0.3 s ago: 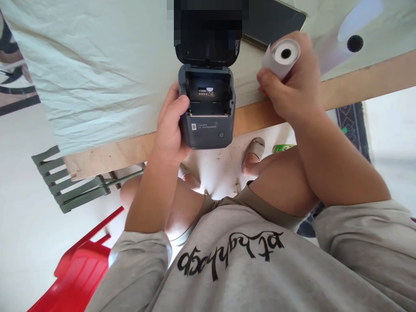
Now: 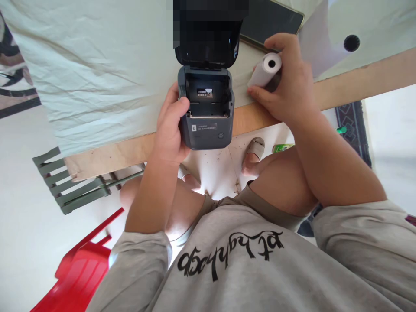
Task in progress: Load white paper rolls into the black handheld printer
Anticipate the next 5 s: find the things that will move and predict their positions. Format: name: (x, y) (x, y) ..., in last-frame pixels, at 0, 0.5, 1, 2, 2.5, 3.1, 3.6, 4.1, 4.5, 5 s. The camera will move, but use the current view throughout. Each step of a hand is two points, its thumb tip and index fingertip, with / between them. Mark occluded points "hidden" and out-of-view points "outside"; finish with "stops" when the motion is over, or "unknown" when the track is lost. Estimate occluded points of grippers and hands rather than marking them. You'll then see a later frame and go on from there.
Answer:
white paper roll with wide black core: (333, 49) (325, 47) (338, 57) (263, 99) (276, 80) (265, 50) (210, 94) (210, 115) (215, 132) hidden
left hand: (187, 94)/(193, 82) (189, 97)/(194, 81) (189, 98)/(193, 82) (187, 96)/(193, 80) (192, 98)/(194, 79) (190, 98)/(190, 79) (189, 100)/(191, 80) (209, 129)/(193, 81) (211, 134)/(195, 81) (207, 116)/(202, 92)
right hand: (250, 95)/(262, 47) (323, 77)/(333, 34) (354, 61)/(347, 8) (268, 96)/(259, 73) (266, 89)/(264, 46) (247, 79)/(266, 21) (231, 99)/(222, 102) (227, 129)/(229, 106) (261, 80)/(256, 45) (215, 125)/(212, 82)

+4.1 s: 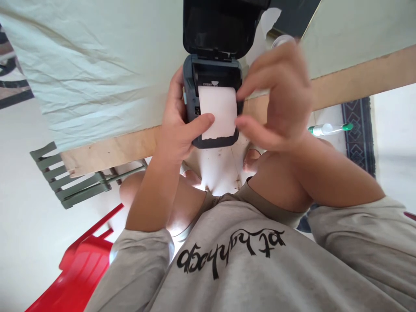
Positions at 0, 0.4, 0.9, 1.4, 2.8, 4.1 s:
black handheld printer: (213, 97) (217, 99) (214, 101) (212, 106) (218, 118) (218, 122)
white paper roll with wide black core: (217, 107) (221, 126) hidden hidden hidden hidden
left hand: (215, 123)/(198, 69) (217, 128)/(200, 69) (214, 109)/(209, 81) (209, 114)/(202, 79) (184, 110)/(208, 84) (183, 97)/(218, 93)
right hand: (235, 123)/(238, 97) (281, 64)/(277, 21) (222, 118)/(221, 69) (262, 223)/(248, 210) (247, 284)/(238, 266) (269, 291)/(258, 270)

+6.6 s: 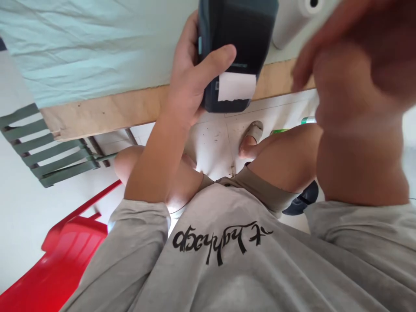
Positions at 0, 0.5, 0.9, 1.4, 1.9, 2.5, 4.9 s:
black handheld printer: (235, 54) (236, 31) (230, 34) (227, 31) (229, 31) (230, 27) (235, 32)
left hand: (233, 55)/(233, 22) (222, 23)/(232, 7) (193, 12)/(226, 16) (186, 5)/outside (188, 8)/outside (210, 32)/outside (221, 32)/(229, 9)
right hand: (318, 23)/(275, 43) (272, 51)/(256, 60) (267, 47)/(249, 56) (262, 59)/(245, 59) (267, 66)/(248, 70) (295, 27)/(277, 24) unknown

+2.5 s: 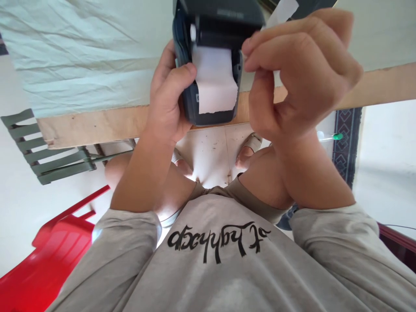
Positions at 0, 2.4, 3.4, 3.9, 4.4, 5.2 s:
black handheld printer: (211, 65) (215, 71) (215, 72) (215, 71) (212, 79) (212, 73)
white paper roll with narrow core: (284, 50) (284, 50) (284, 49) (290, 48) (232, 48) (215, 82)
white paper roll with wide black core: (214, 74) hidden (350, 24) stops
left hand: (192, 69)/(196, 42) (201, 70)/(207, 53) (202, 74)/(206, 50) (200, 73)/(206, 49) (199, 79)/(203, 48) (205, 92)/(198, 46)

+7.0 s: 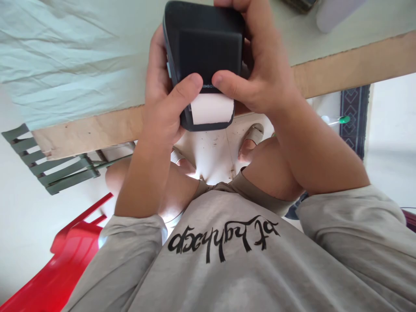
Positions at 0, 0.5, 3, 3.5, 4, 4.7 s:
white paper roll with narrow core: hidden hidden (299, 25) (271, 26) (270, 38) (268, 39)
left hand: (193, 87)/(178, 22) (160, 37)/(191, 12) (170, 50)/(196, 47) (170, 51)/(190, 45) (171, 46)/(186, 45) (172, 44)/(189, 42)
right hand: (220, 87)/(215, 9) (226, 84)/outside outside (255, 62)/outside outside (273, 58)/outside

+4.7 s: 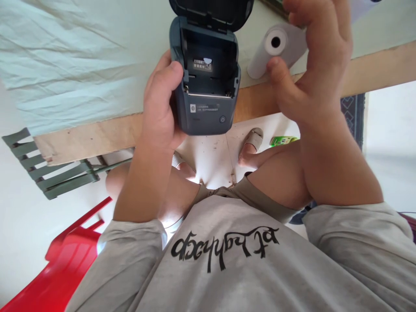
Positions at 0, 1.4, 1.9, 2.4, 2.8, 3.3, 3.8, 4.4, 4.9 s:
black handheld printer: (205, 76) (205, 88) stops
white paper roll with narrow core: (269, 52) (244, 85) (219, 80) (195, 60) (185, 57) (207, 60) (238, 91) (243, 97) (240, 81)
right hand: (274, 70)/(281, 3) (244, 110)/(250, 69) (239, 110)/(237, 89) (256, 93)/(245, 68) (250, 96)/(245, 65) (234, 118)/(225, 68) (252, 111)/(256, 80) (266, 93)/(247, 51) (258, 99)/(250, 70)

